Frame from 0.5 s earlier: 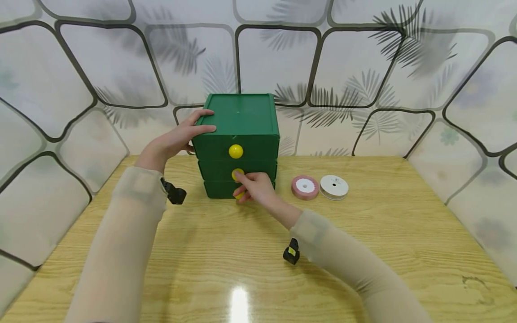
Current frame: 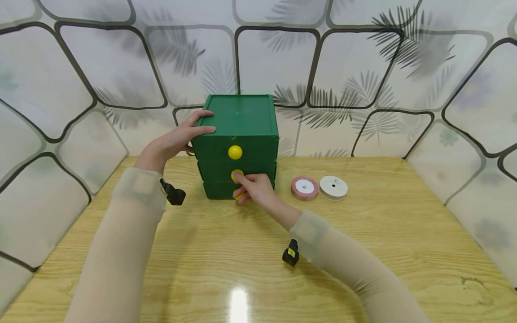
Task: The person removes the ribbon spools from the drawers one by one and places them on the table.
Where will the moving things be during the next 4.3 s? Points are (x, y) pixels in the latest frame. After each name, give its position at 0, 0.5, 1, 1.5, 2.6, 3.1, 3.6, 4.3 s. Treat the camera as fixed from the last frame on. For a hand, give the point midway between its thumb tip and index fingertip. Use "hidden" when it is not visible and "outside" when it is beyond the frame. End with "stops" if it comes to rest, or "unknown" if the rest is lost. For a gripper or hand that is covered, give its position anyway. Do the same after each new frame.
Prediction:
green drawer with yellow knob: (238, 172) (237, 177) (236, 189) (234, 206) (234, 215) stops
cream ribbon spool: hidden hidden (222, 170) (219, 182) (218, 189) stops
red ribbon spool: hidden hidden (254, 170) (255, 182) (256, 188) stops
right hand: (234, 179) (234, 187) (232, 199) (231, 218) (237, 230) (249, 205) (235, 180) (213, 184)

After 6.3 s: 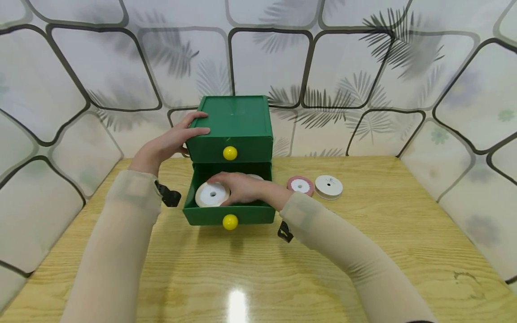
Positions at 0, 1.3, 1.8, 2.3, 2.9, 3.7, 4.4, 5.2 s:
cream ribbon spool: (212, 194) (216, 190) (227, 187) (240, 179) (268, 171) (315, 174) (348, 173) (360, 182)
right hand: (213, 194) (216, 191) (227, 187) (240, 180) (267, 173) (315, 176) (346, 172) (358, 182)

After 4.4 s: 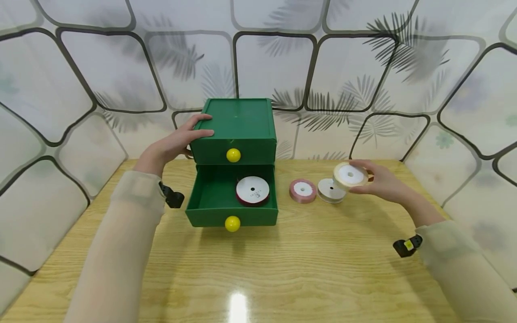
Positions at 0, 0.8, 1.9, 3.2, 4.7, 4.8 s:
cream ribbon spool: (351, 176) (363, 186) (360, 190) stops
right hand: (349, 176) (361, 185) (358, 190) (325, 179) (247, 191) (245, 192)

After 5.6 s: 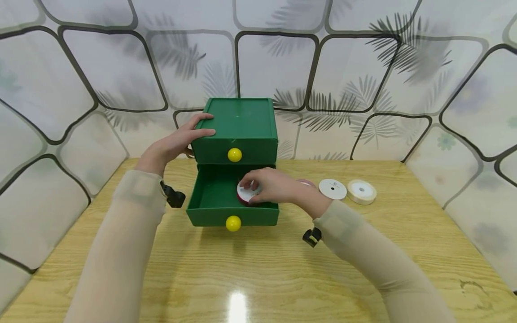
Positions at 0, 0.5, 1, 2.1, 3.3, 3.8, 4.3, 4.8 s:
red ribbon spool: (252, 190) (241, 192) (236, 192) (236, 192) (248, 182) (266, 180) (289, 183) (306, 200)
right hand: (244, 194) (233, 197) (230, 191) (233, 193) (243, 184) (262, 180) (286, 183) (301, 201)

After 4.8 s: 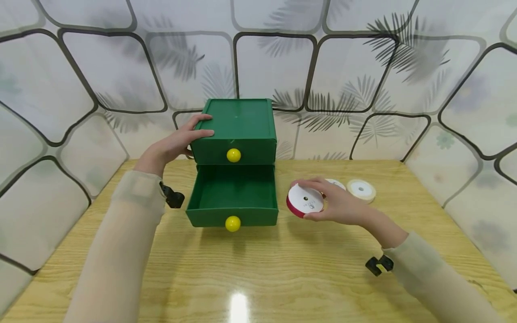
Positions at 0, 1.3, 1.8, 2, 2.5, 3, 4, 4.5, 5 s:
green drawer with yellow knob: (233, 217) (233, 217) (233, 217) (233, 217) (233, 217) (233, 217) (230, 216) (232, 208) (235, 190)
red ribbon spool: (305, 200) (307, 217) stops
right hand: (301, 201) (304, 217) (304, 211) (299, 213) (272, 233) (246, 238) (227, 233) (229, 223) (232, 201)

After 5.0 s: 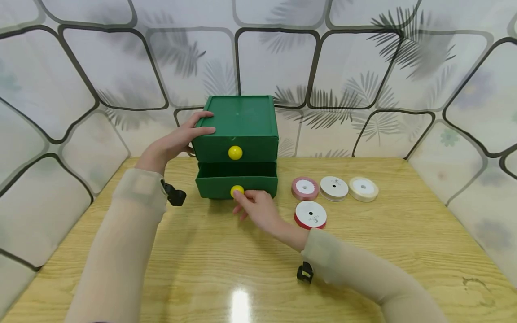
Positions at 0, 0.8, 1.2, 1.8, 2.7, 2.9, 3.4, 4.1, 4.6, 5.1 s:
green drawer with yellow knob: (237, 188) (238, 172) stops
green drawer with yellow knob: hidden (238, 191) (238, 191) (238, 191) (238, 191) (238, 191) (239, 202) (238, 220) (236, 231) (235, 238)
right hand: (233, 198) (235, 182) (238, 199) (237, 202) (236, 200) (235, 201) (236, 213) (236, 232) (233, 243) (232, 253)

